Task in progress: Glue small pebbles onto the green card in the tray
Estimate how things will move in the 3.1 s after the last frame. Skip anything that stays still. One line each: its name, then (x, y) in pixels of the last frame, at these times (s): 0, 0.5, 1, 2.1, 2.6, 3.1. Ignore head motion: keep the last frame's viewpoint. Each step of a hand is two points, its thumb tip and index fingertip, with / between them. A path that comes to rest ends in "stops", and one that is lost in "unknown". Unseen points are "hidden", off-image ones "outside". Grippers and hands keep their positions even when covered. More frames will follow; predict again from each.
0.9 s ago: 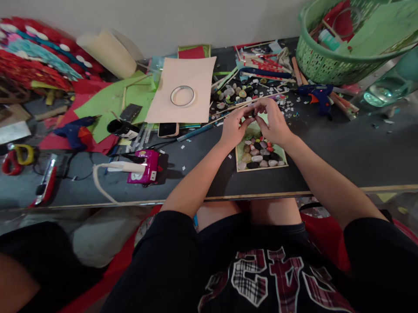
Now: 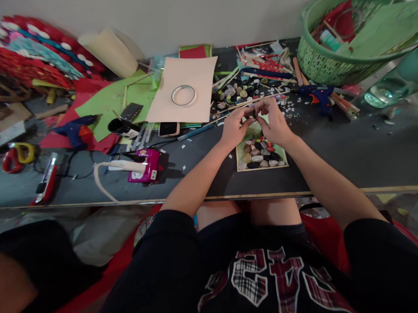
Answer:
left hand: (257, 118)/(255, 111) (256, 117)/(254, 111) (256, 118)/(254, 111) (251, 114)/(257, 120) (256, 118)/(260, 116) (257, 119)/(260, 121)
right hand: (252, 120)/(252, 109) (253, 120)/(253, 107) (255, 120)/(255, 100) (253, 116)/(256, 98) (253, 120)/(253, 101) (257, 123)/(251, 105)

